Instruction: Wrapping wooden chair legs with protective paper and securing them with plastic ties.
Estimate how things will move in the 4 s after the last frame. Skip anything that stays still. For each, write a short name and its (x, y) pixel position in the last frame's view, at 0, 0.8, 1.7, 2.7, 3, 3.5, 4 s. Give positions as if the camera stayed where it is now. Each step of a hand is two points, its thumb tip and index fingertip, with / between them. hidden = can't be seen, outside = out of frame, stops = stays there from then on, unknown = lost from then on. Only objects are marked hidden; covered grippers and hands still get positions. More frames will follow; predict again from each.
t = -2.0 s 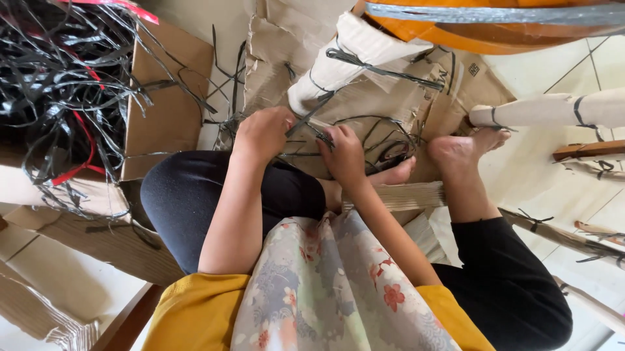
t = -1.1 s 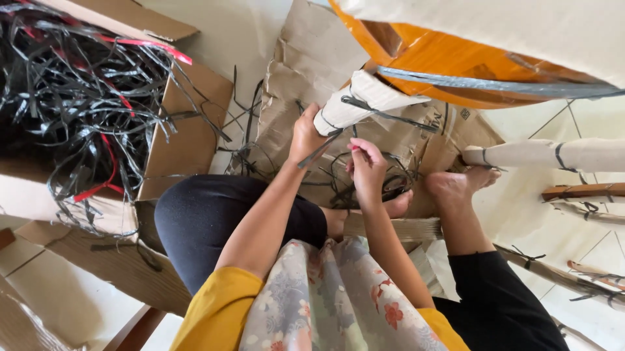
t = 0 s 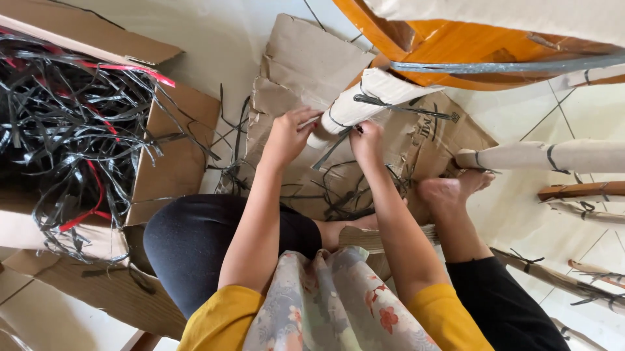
black plastic tie: (334, 130) (322, 154) (323, 143) stops
left hand: (314, 126)/(322, 113) (313, 166)/(317, 170) (321, 149)/(320, 152) (323, 152)/(312, 151) (324, 151)/(319, 147) (308, 140)/(317, 149) (317, 150)/(322, 152)
right hand: (352, 124)/(349, 127) (334, 150)/(333, 150) (327, 150)/(331, 153) (330, 153)/(332, 147) (326, 155)/(328, 149) (342, 146)/(340, 145) (346, 135)/(346, 138)

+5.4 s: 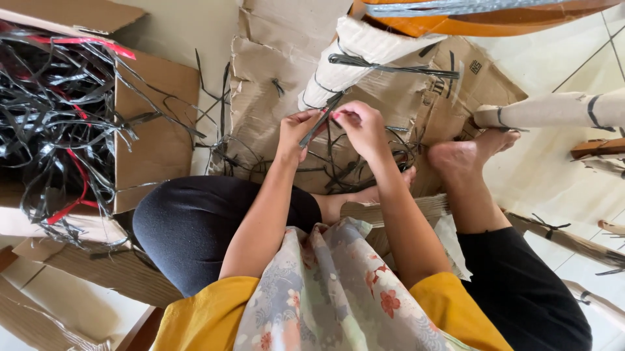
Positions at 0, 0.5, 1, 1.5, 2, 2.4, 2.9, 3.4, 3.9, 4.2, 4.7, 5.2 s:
wooden chair with paper-wrapped legs: (404, 25) (404, 25) (404, 25) (404, 25) (404, 25) (404, 25) (404, 25) (404, 25) (404, 25) (404, 25) (399, 23) (388, 19)
left hand: (322, 113)/(321, 112) (322, 113)/(320, 111) (320, 115)/(320, 118) (321, 116)/(319, 116) (317, 118)/(317, 118) (316, 113)/(323, 109) (318, 113)/(320, 114) (315, 120)/(315, 117) (311, 122)/(313, 120) (312, 120)/(314, 119) (320, 113)/(299, 84) (322, 107)/(315, 78)
right hand: (333, 115)/(333, 113) (324, 120)/(327, 114) (324, 109)/(327, 110) (324, 111)/(327, 112) (327, 113)/(336, 105) (327, 116)/(335, 105) (327, 118)/(337, 107) (328, 115)/(336, 106) (337, 100)/(338, 95) (333, 94)/(336, 91) (351, 157)/(356, 153) (354, 167)/(355, 165)

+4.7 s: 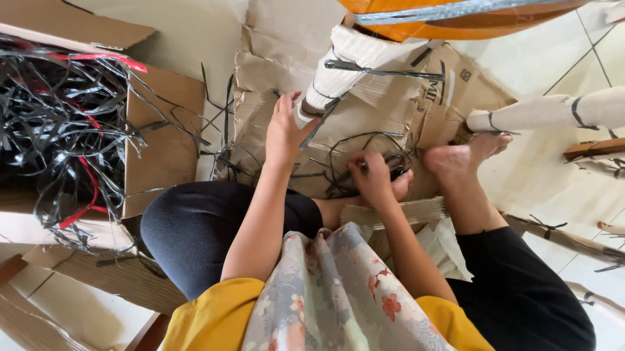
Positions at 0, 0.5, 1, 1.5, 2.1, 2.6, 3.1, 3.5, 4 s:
wooden chair with paper-wrapped legs: (386, 32) (367, 24) (352, 25) (339, 66) stops
black-handled scissors: (394, 171) (394, 171) (394, 171) (394, 171) (394, 171) (377, 182) (385, 166) (384, 192) (363, 214)
bunch of loose black plastic strips: (347, 164) (347, 164) (347, 164) (347, 164) (353, 162) (344, 153) (321, 158) (310, 194) (330, 204)
left hand: (319, 120)/(298, 93) (320, 115)/(313, 87) (310, 118)/(308, 100) (333, 184)/(318, 152) (372, 183)/(347, 131) (340, 152)/(351, 145) (317, 157)/(336, 151) (319, 196)/(325, 185) (335, 207)/(330, 202)
right hand: (349, 163)/(354, 159) (353, 172)/(354, 170) (375, 188)/(378, 186) (391, 180)/(403, 150) (359, 154)/(354, 160) (389, 179)/(386, 170) (392, 176)/(408, 162) (378, 208)/(375, 175) (368, 234)/(368, 212)

